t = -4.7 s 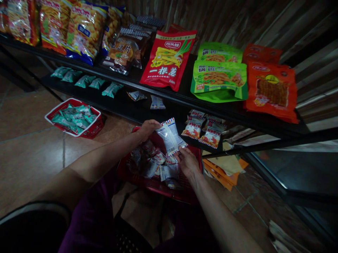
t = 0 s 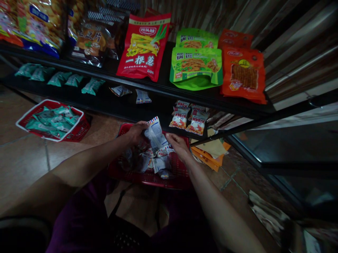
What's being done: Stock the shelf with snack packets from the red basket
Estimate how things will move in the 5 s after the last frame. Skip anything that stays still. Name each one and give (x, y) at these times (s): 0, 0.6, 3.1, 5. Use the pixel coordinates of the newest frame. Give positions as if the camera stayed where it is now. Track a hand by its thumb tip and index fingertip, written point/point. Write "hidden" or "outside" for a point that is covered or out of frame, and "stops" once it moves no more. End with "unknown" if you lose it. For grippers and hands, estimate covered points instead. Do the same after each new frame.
white and orange snack packet with striped edges: (156, 135) (156, 130) (150, 142) (164, 141)
right hand: (166, 135)/(164, 136) (168, 134)/(168, 134) (151, 153)/(153, 135) (171, 131)/(168, 133)

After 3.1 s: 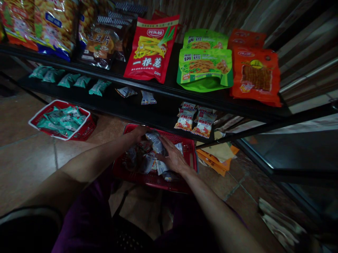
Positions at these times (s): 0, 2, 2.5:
white and orange snack packet with striped edges: (155, 143) (170, 143) (172, 141)
right hand: (156, 155)/(158, 137) (177, 133)/(173, 135) (179, 133)/(175, 134)

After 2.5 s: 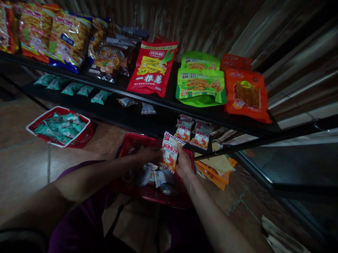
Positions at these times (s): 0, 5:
left hand: (167, 151)/(166, 156) (165, 125)/(168, 123)

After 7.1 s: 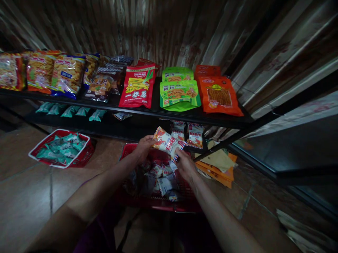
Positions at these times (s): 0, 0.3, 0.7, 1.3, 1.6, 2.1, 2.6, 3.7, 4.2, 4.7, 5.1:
white and orange snack packet with striped edges: (168, 143) (165, 144) (172, 158) (177, 153) (178, 154) (178, 156) (179, 157) (171, 157) (171, 157) (163, 144) (159, 142)
left hand: (159, 140)/(157, 138) (154, 143)/(152, 142) (167, 171)/(166, 169) (167, 160)/(166, 164) (168, 163)/(167, 166) (166, 168)/(165, 172) (166, 172)/(162, 176) (167, 165)/(168, 159) (165, 165)/(167, 161) (161, 155)/(162, 150) (158, 151)/(159, 147)
right hand: (176, 148)/(174, 147) (173, 147)/(172, 147) (179, 145)/(178, 144) (184, 142)/(186, 141) (185, 141)/(186, 141) (183, 142)/(184, 142) (183, 143)/(184, 143) (178, 144)/(177, 143) (179, 142)/(180, 143) (176, 144)/(173, 144) (169, 149)/(167, 147)

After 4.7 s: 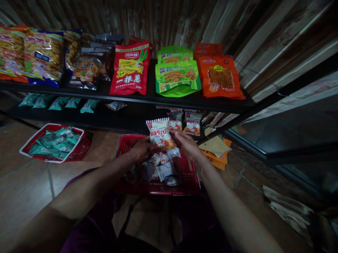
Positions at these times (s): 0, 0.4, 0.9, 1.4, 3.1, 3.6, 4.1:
left hand: (159, 144)/(160, 139) (155, 141)/(156, 137) (155, 137)/(156, 135) (152, 132)/(153, 134) (151, 136)/(149, 131) (151, 137)/(152, 130) (150, 138)/(152, 131)
right hand: (174, 132)/(171, 133) (167, 138)/(165, 136) (166, 139)/(165, 136) (163, 141)/(163, 137) (164, 140)/(163, 136) (165, 139)/(165, 133) (165, 138)/(165, 133)

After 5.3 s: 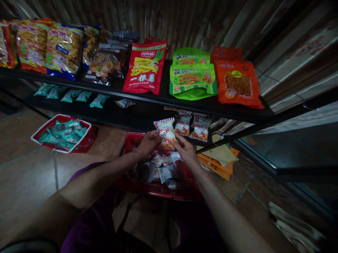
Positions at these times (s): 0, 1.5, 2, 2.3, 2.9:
right hand: (172, 141)/(172, 135) (168, 145)/(174, 147) (168, 145)/(172, 147) stops

